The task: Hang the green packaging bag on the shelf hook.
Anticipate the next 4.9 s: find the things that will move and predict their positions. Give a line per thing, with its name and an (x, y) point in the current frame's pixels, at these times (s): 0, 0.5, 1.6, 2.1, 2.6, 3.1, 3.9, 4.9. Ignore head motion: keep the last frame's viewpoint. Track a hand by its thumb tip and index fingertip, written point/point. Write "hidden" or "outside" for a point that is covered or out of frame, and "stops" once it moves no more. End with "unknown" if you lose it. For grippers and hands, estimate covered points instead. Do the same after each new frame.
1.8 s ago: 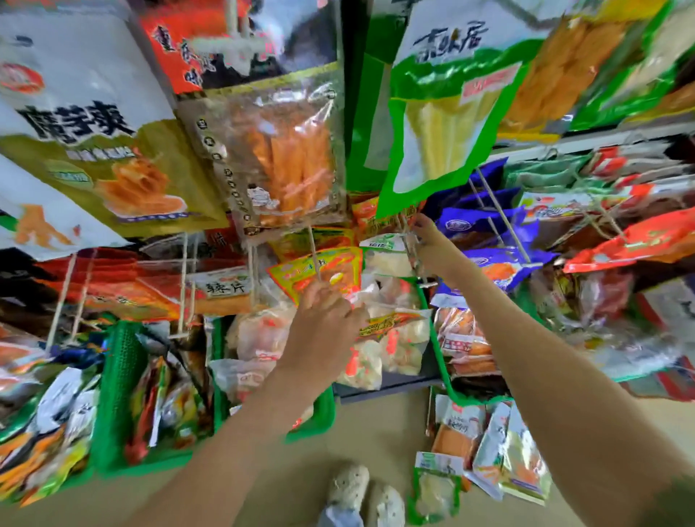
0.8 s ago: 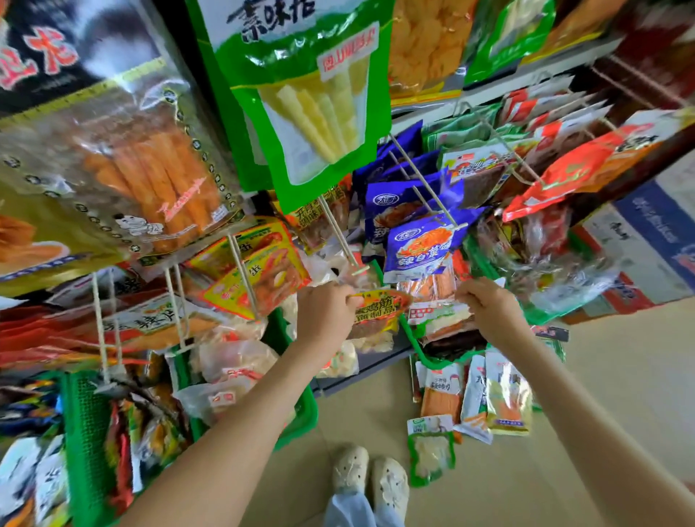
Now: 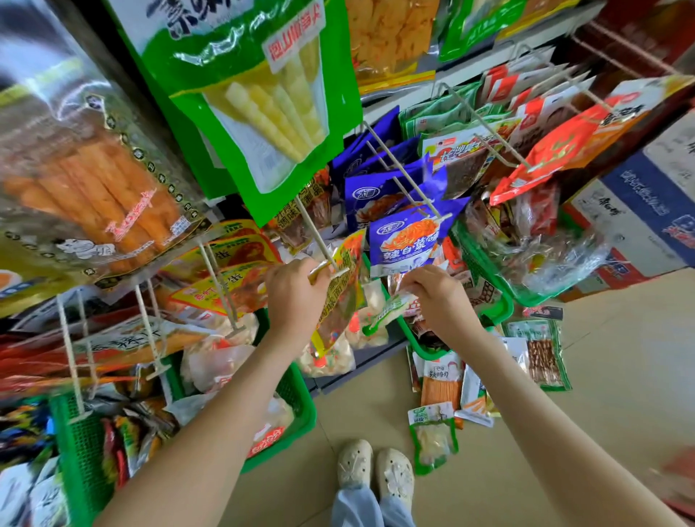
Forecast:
red and yellow snack bag: (339, 293) (336, 269) (312, 235) stops
green pork skin snack bag: (389, 313) (379, 324) (400, 257) hidden hidden hidden hidden hidden
left hand: (327, 270)/(318, 269) (326, 255)/(320, 264) (396, 190)/(384, 190) unknown
right hand: (419, 288)/(406, 291) (403, 297)/(391, 301) (433, 178)/(409, 175) unknown

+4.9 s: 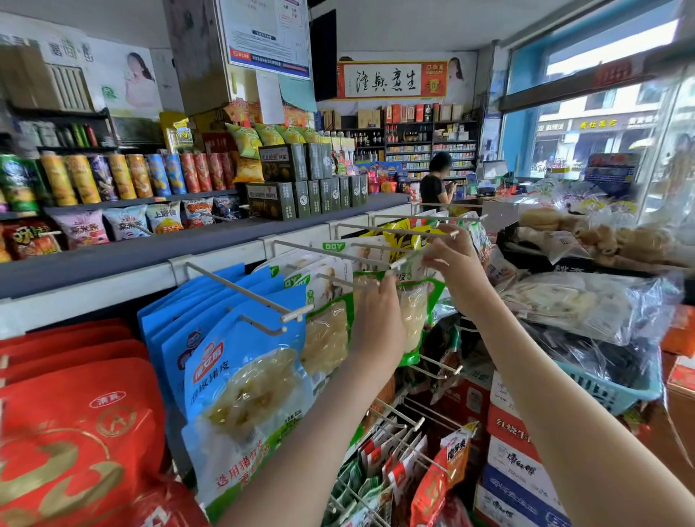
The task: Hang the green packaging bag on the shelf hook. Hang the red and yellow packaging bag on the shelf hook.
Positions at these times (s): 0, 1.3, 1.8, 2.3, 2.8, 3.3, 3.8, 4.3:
green pork skin snack bag: (413, 313) (376, 307) stops
left hand: (389, 303)/(390, 265) (475, 508)/(426, 463) outside unknown
right hand: (435, 242)/(434, 230) (458, 501)/(425, 461) outside outside outside outside unknown

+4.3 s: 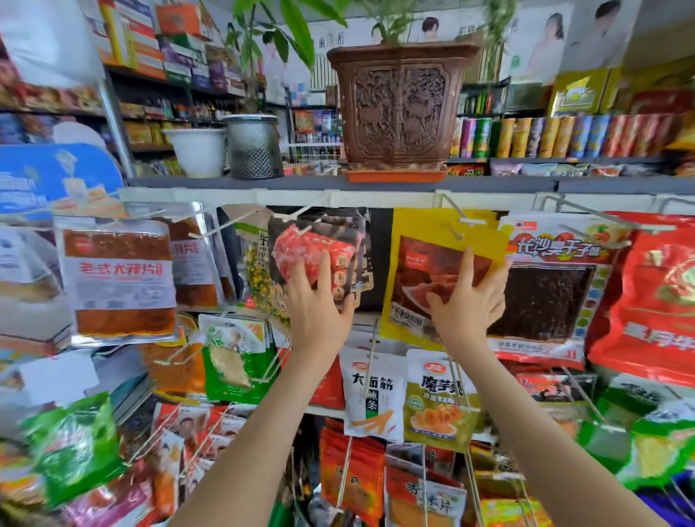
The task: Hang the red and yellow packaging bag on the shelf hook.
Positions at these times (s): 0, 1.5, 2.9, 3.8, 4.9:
left hand: (352, 294)/(321, 250) (413, 451)/(405, 415) outside outside outside
right hand: (430, 293)/(471, 248) (441, 440)/(440, 413) outside outside outside

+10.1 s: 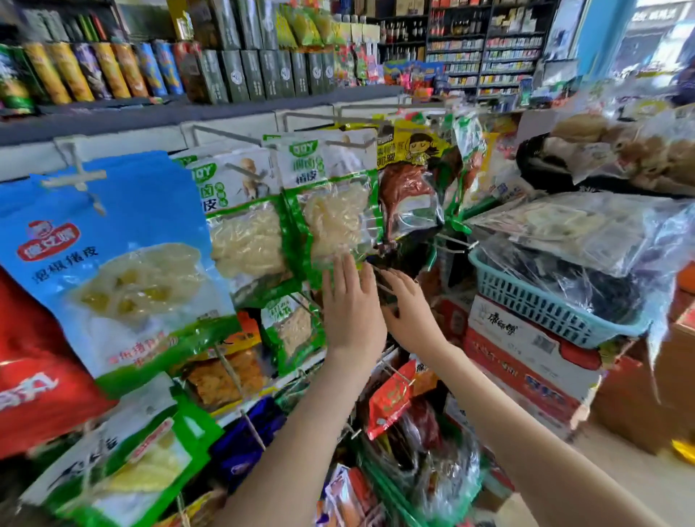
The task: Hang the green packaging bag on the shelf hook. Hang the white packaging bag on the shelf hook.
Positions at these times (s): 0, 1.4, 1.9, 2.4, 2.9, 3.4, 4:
left hand: (371, 293)/(362, 254) outside outside outside unknown
right hand: (380, 303)/(383, 269) outside outside outside unknown

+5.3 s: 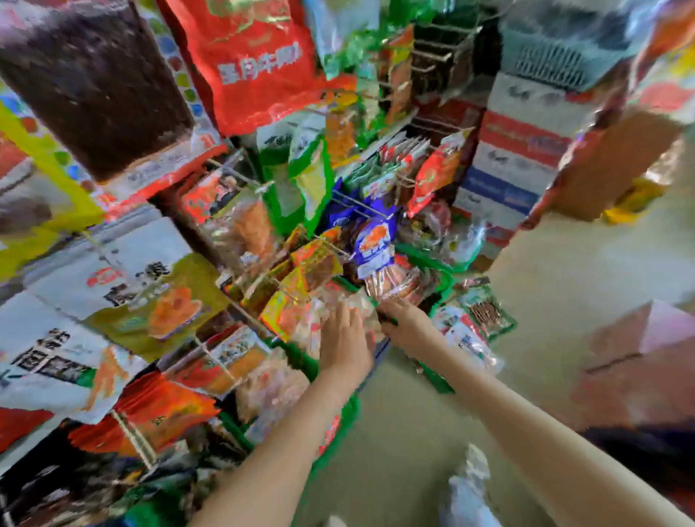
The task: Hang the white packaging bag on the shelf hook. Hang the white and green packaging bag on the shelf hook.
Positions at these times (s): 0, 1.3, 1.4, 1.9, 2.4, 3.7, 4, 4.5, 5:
white and green gluten snack bag: (474, 344) (468, 354) (470, 354) (515, 285) (451, 299) outside outside (41, 446) (58, 408)
left hand: (371, 361)/(356, 337) (451, 358)/(446, 346) (452, 354)/(447, 340) (498, 258)/(490, 259) (425, 309)/(432, 300) outside outside outside outside
right hand: (387, 328)/(378, 313) (469, 366)/(481, 361) (471, 366)/(479, 364) (518, 310)/(516, 298) (447, 289)/(448, 277) outside outside (35, 378)/(28, 374) (38, 350)/(47, 345)

